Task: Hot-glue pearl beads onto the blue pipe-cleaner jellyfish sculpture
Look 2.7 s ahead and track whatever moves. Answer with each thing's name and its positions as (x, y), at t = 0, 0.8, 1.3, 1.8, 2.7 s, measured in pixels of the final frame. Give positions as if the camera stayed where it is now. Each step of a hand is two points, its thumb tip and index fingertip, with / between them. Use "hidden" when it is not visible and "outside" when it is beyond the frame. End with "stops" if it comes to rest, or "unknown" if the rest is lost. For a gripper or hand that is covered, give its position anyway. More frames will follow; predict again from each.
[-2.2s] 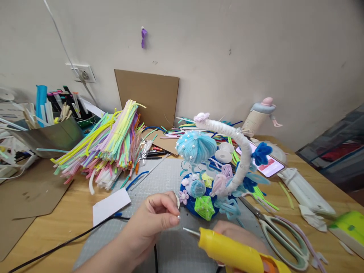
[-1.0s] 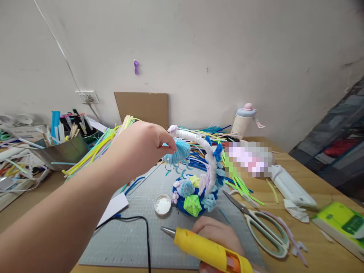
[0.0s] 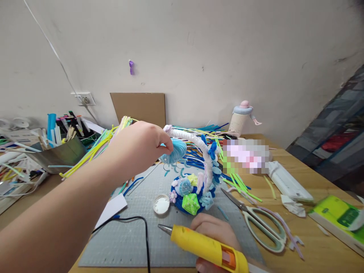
yellow hot glue gun: (207, 249) (207, 248) (208, 246) (213, 258) (178, 205)
blue pipe-cleaner jellyfish sculpture: (176, 151) (176, 151) (173, 151) (169, 150) (166, 154)
left hand: (167, 149)/(169, 154) (168, 150)/(171, 152) (165, 149)/(168, 140) (177, 163)/(156, 133) (176, 165)/(151, 134)
right hand: outside/(194, 252) outside/(192, 250) outside/(191, 249) (194, 231)/(189, 228) (168, 194)/(166, 188)

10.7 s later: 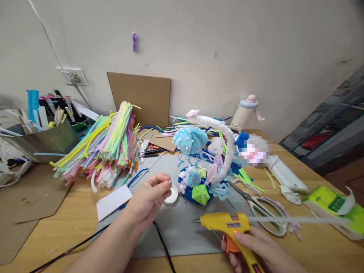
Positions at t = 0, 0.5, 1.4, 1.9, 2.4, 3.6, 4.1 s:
yellow hot glue gun: (232, 227) (246, 256) stops
small white pearl bead: (171, 184) (167, 178) (182, 151) hidden hidden hidden hidden
left hand: (170, 182)/(167, 180) (165, 176)/(164, 174) (184, 150)/(179, 148) (188, 157)/(193, 155) (188, 158)/(194, 157) (189, 155)/(176, 138) (170, 175)/(168, 167)
right hand: (230, 229)/(226, 242) (244, 218)/(249, 238) (179, 154)/(200, 128) (181, 157)/(202, 133) (182, 157)/(203, 135) (181, 158)/(202, 135) (184, 166)/(202, 133)

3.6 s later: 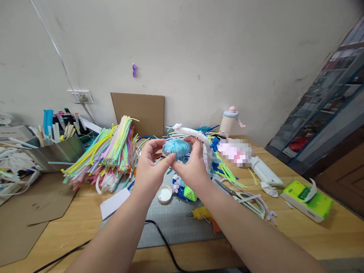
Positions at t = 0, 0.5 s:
left hand: (174, 153)/(166, 143) (164, 174)/(163, 168)
right hand: (170, 157)/(185, 140) (173, 164)/(186, 139)

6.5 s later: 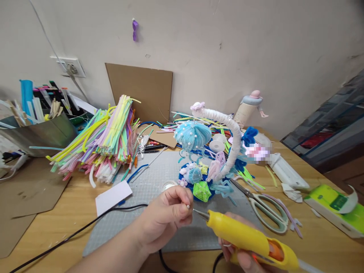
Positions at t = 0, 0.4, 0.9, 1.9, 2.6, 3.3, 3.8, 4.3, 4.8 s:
yellow hot glue gun: (251, 240) (249, 238) (249, 239) hidden (240, 221) (259, 245) (259, 245) hidden hidden
small white pearl bead: (188, 207) (188, 209) (188, 211) (188, 210) (174, 193) (169, 160) (175, 156) hidden hidden
left hand: (190, 209)/(185, 207) (189, 211)/(185, 209) (189, 214)/(186, 210) (188, 211)/(185, 208) (175, 192)/(172, 191) (167, 166)/(161, 163) (176, 161)/(169, 155) (201, 134)/(195, 131) (200, 134)/(195, 132)
right hand: (243, 265)/(226, 248) (235, 257)/(225, 253) (233, 258)/(226, 255) unknown

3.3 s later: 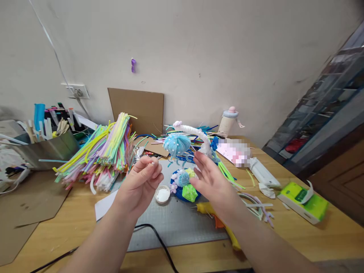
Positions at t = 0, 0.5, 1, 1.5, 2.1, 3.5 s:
left hand: (155, 165)/(151, 164) (159, 160)/(155, 157) (177, 143)/(175, 142) (179, 143)/(176, 142) (177, 143)/(174, 143) (160, 176)/(151, 182)
right hand: (192, 176)/(197, 153) (165, 154)/(186, 134) (166, 153)/(188, 136) (166, 154)/(189, 136) (167, 153)/(189, 137) (229, 218)/(224, 214)

